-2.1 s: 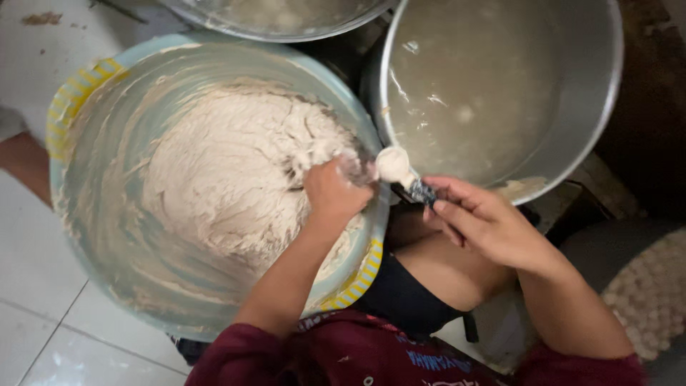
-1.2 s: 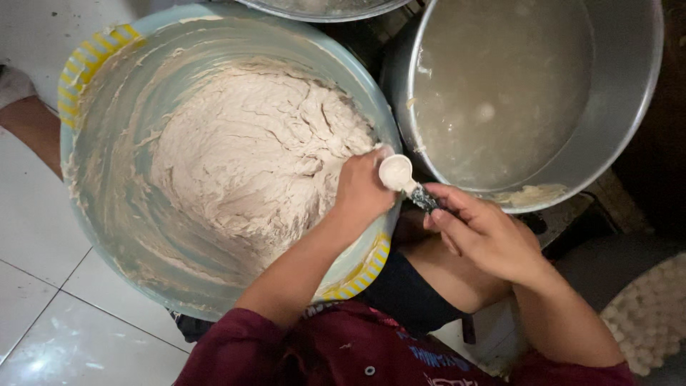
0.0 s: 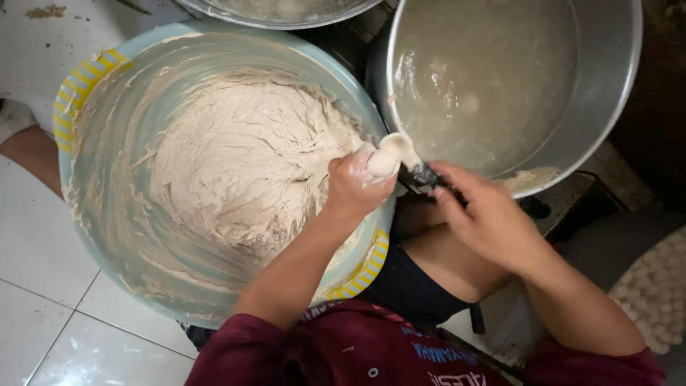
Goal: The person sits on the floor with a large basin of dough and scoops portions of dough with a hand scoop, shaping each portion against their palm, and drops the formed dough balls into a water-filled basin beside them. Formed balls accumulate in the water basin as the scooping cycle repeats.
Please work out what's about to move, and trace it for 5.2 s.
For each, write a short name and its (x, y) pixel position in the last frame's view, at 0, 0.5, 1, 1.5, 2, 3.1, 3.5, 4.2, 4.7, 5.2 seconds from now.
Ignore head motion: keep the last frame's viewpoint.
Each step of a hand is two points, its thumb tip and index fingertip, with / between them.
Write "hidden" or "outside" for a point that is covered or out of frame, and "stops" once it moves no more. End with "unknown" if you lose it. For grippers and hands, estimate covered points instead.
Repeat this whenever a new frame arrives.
white scoop with black handle: (418, 169) (451, 124) (407, 177) (463, 119) (406, 183) (409, 190) (458, 106) (427, 168) (430, 162) (415, 175)
left hand: (394, 163)/(381, 158) (383, 150)/(367, 159) (396, 165)/(387, 156) (385, 160)/(370, 171) (395, 172)/(385, 164) (400, 178)/(390, 169) (365, 149)/(337, 123) (396, 160)/(378, 159) (380, 155)/(367, 156) (380, 171)/(369, 162)
right hand: (442, 195)/(430, 166) (471, 151)/(468, 124) (432, 201)/(419, 167) (473, 146)/(474, 114) (432, 211)/(419, 177) (426, 215)/(416, 179) (470, 144)/(467, 110) (451, 192)/(438, 168) (454, 185)/(436, 160) (440, 198)/(428, 166)

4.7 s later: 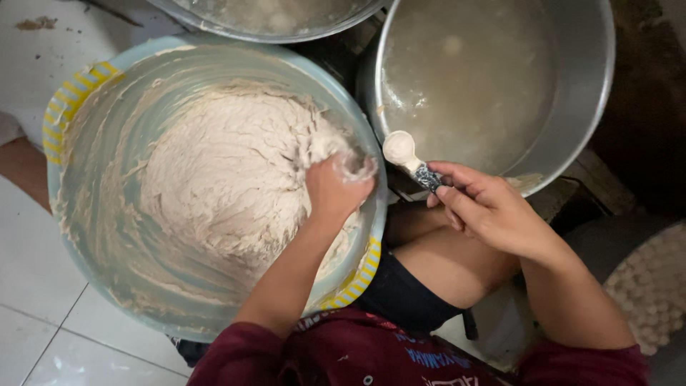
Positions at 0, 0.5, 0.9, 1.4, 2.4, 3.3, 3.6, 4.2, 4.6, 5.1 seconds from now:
white scoop with black handle: (420, 170) (405, 183) (407, 177) (436, 164) (456, 146) (427, 132) (428, 104) (406, 191) (452, 169) (419, 199)
left hand: (371, 164)/(358, 165) (371, 180)/(361, 171) (376, 176)/(361, 163) (376, 169)/(363, 174) (377, 173)/(366, 178) (357, 210)/(341, 191) (363, 163)/(345, 158) (392, 181)/(382, 174) (377, 176)/(358, 181) (398, 191)/(384, 183)
right hand: (444, 193)/(425, 168) (430, 206)/(418, 174) (430, 199)/(414, 172) (452, 188)/(444, 157) (463, 176)/(461, 144) (438, 158)/(429, 125) (440, 131)/(443, 99) (429, 215)/(424, 186) (466, 199)/(463, 169) (437, 229)/(433, 193)

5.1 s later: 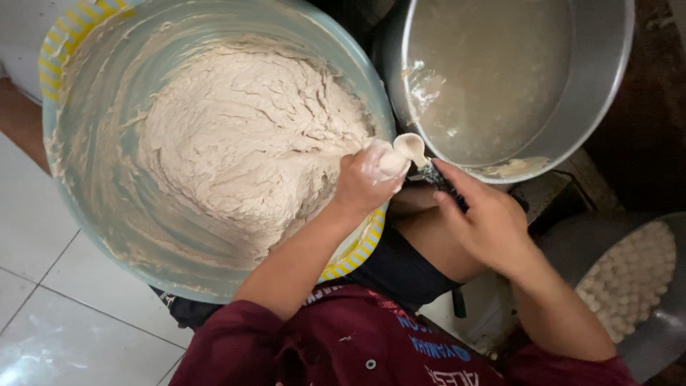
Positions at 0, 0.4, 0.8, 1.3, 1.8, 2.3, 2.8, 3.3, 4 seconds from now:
white scoop with black handle: (428, 169) (441, 171) (492, 142) (405, 182) (485, 115) (460, 150) (422, 175) (482, 136) (471, 147)
left hand: (404, 164)/(390, 155) (392, 160)/(375, 151) (386, 156)/(379, 154) (387, 170)/(386, 151) (357, 98)/(322, 72) (389, 160)/(376, 150) (383, 163)/(372, 149) (386, 152)/(377, 151) (382, 158)/(359, 156)
right hand: (443, 200)/(442, 164) (457, 201)/(448, 166) (494, 171)/(497, 145) (424, 206)/(408, 181) (490, 149)/(489, 118) (474, 170)/(469, 150) (441, 198)/(428, 177) (487, 167)/(491, 142) (477, 178)/(480, 148)

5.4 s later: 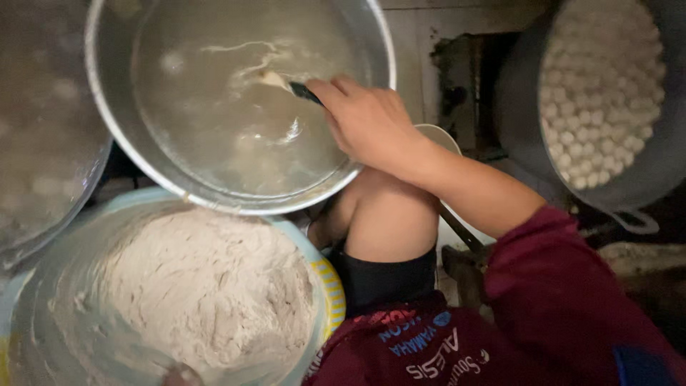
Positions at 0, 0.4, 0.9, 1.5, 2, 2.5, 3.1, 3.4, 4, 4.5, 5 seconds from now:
white scoop with black handle: (292, 87) (288, 116) (299, 199) (303, 210) (312, 173) (294, 196) (312, 167) (295, 217) (314, 153) (302, 227) (319, 142)
left hand: (207, 345)/(199, 333) (271, 339)/(258, 321) (267, 221)/(255, 219) (290, 217)/(272, 219) (275, 212)/(268, 218) (245, 206)/(217, 207) (276, 209)/(273, 216) (301, 219)/(283, 217) (268, 209)/(272, 223) (301, 212)/(285, 209) (277, 212)/(282, 230)
right hand: (333, 111)/(316, 83) (323, 132)/(307, 114) (324, 210)/(309, 188) (333, 223)/(307, 200) (337, 185)/(316, 159) (330, 209)/(302, 187) (335, 184)/(319, 162) (324, 229)/(296, 205) (342, 168)/(318, 141) (331, 234)/(302, 213) (346, 161)/(325, 133)

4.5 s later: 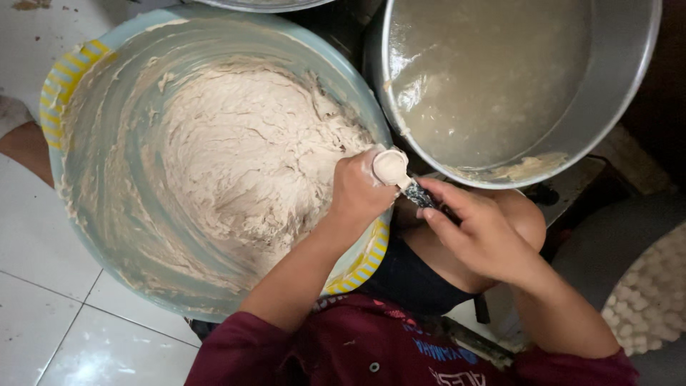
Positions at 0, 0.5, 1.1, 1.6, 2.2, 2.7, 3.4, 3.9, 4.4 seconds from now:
white scoop with black handle: (408, 187) (487, 137) (405, 194) (435, 144) (451, 126) (419, 135) (406, 164) (435, 86) (458, 83)
left hand: (397, 175)/(388, 161) (377, 158)/(365, 174) (390, 179)/(381, 168) (366, 167)/(342, 150) (385, 137)/(368, 144) (380, 142)/(366, 132) (390, 157)/(380, 155) (365, 157)/(352, 134) (384, 143)/(370, 154)
right hand: (428, 212)/(419, 177) (493, 169)/(500, 134) (422, 220)/(412, 187) (455, 168)/(440, 138) (470, 156)/(462, 129) (444, 166)/(431, 136) (429, 194)/(419, 156) (448, 126)/(447, 86) (469, 129)/(478, 99)

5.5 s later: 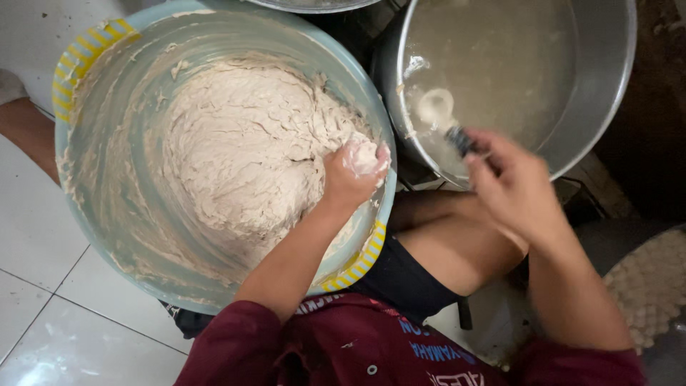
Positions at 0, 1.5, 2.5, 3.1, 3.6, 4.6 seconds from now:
white scoop with black handle: (454, 133) (405, 180) (476, 94) (415, 182) (469, 161) (476, 153)
left hand: (384, 149)/(374, 154) (391, 170)/(383, 154) (387, 148)/(372, 151) (389, 172)/(371, 159) (387, 162)/(373, 171) (379, 162)/(366, 169)
right hand: (467, 161)/(464, 132) (424, 205)/(415, 173) (477, 128)/(476, 103) (437, 206)/(424, 176) (474, 187)/(476, 153) (477, 182)/(481, 148)

